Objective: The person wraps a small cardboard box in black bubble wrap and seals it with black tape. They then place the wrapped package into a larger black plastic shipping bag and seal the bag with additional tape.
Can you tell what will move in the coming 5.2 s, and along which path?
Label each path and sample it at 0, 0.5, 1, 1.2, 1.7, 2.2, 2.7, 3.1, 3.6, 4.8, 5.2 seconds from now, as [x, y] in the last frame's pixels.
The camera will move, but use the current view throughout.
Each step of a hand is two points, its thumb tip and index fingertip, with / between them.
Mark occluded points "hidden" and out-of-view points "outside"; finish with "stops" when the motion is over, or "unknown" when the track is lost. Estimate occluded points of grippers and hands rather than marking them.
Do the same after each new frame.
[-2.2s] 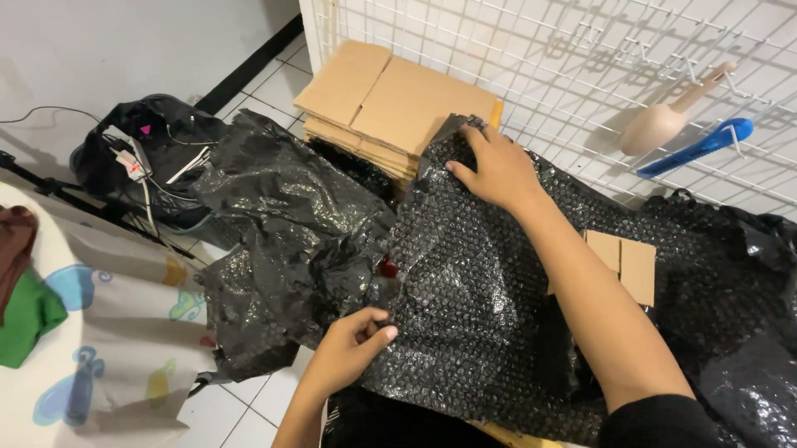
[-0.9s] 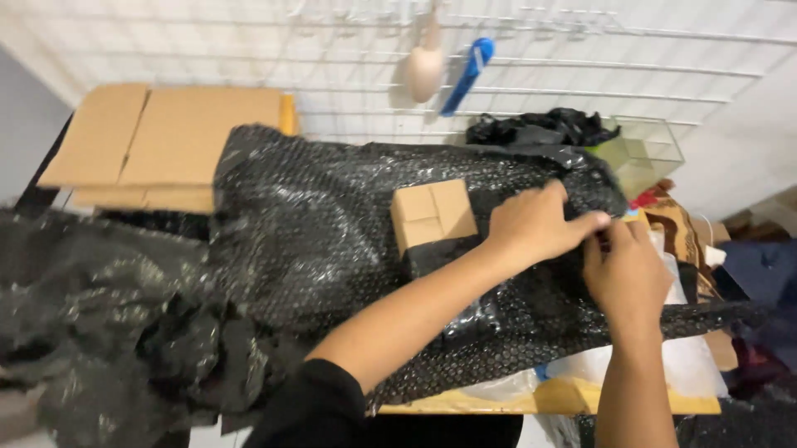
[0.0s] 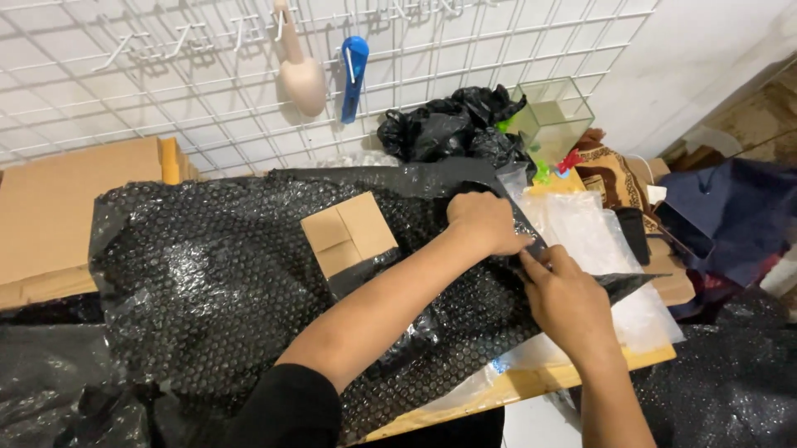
black bubble wrap sheet: [318, 292] [339, 284] [334, 280] [300, 296] [281, 314] [279, 311] [270, 302] [279, 303] [278, 307] [284, 285] [312, 286]
left hand: [516, 233]/[494, 228] [441, 105]/[441, 126] [411, 117]/[444, 126] [457, 213]/[492, 209] [271, 266]/[278, 248] [175, 329]/[180, 288] [214, 349]/[134, 312] [359, 288]/[325, 240] [343, 286]/[305, 241] [328, 307]/[303, 243] [322, 279]/[312, 242]
right hand: [530, 287]/[523, 256] [551, 284]/[556, 263] [589, 308]/[608, 276] [512, 381]/[485, 342] [441, 292]/[431, 246] [413, 281]/[412, 253] [402, 283]/[415, 258] [402, 291]/[423, 249] [383, 259]/[388, 209] [436, 291]/[424, 259] [462, 317]/[445, 289]

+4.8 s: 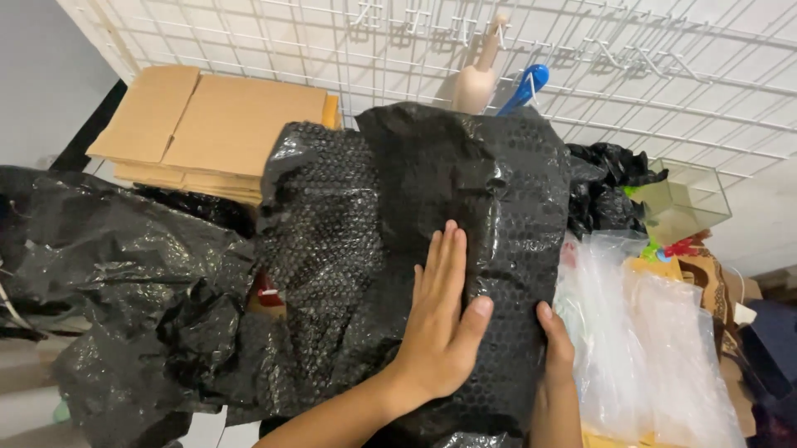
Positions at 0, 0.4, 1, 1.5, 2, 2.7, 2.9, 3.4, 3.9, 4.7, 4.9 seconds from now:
black bubble wrap sheet: [411, 261] [422, 271] [425, 270] [440, 271] [413, 277] [400, 274] [388, 277] [374, 287] [373, 278] [402, 272] [419, 273]
left hand: [483, 296]/[458, 231] [450, 269]/[446, 233] [457, 289]/[475, 262] [421, 243]/[464, 258] [429, 178]/[447, 197] [337, 243]/[310, 210] [284, 289]/[230, 261] [263, 280]/[266, 300] [244, 272]/[257, 263] [423, 284]/[426, 260] [441, 267]/[454, 260]
right hand: [541, 322]/[527, 289] [553, 356]/[533, 324] [550, 357]/[523, 331] [522, 311]/[496, 297] [481, 282]/[495, 245] [464, 282]/[490, 238] [428, 283]/[480, 230] [390, 273]/[448, 209] [419, 296]/[467, 220] [498, 268]/[531, 217] [518, 276]/[541, 224]

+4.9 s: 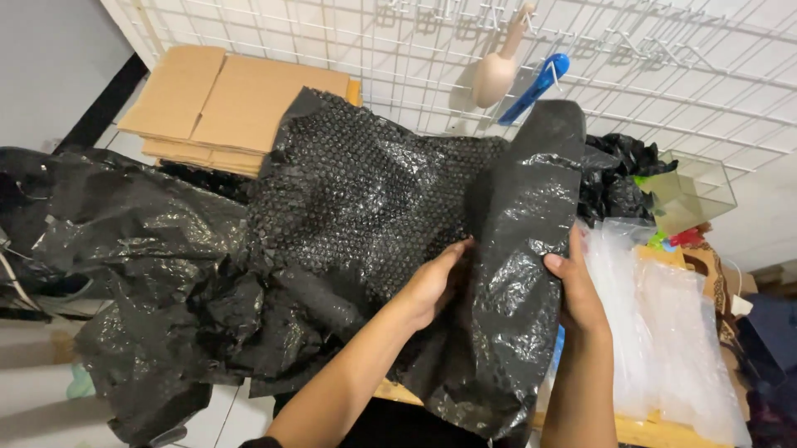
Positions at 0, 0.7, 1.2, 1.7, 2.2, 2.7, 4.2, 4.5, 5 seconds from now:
black bubble wrap sheet: [442, 249] [457, 243] [458, 230] [466, 239] [463, 240] [463, 238] [443, 239] stops
left hand: [465, 241]/[474, 237] [469, 228]/[468, 239] [471, 240]/[470, 238] [473, 237]/[473, 234] [432, 239]/[434, 237] [474, 207]/[473, 210] [430, 316]/[411, 268] [357, 322]/[344, 294] [334, 243]/[303, 231]
right hand: [541, 249]/[561, 202] [541, 247]/[564, 203] [544, 259]/[553, 211] [550, 247]/[527, 242] [551, 237]/[525, 241] [556, 236]/[519, 238] [513, 207]/[522, 208] [517, 204]/[524, 203] [467, 245]/[515, 198]

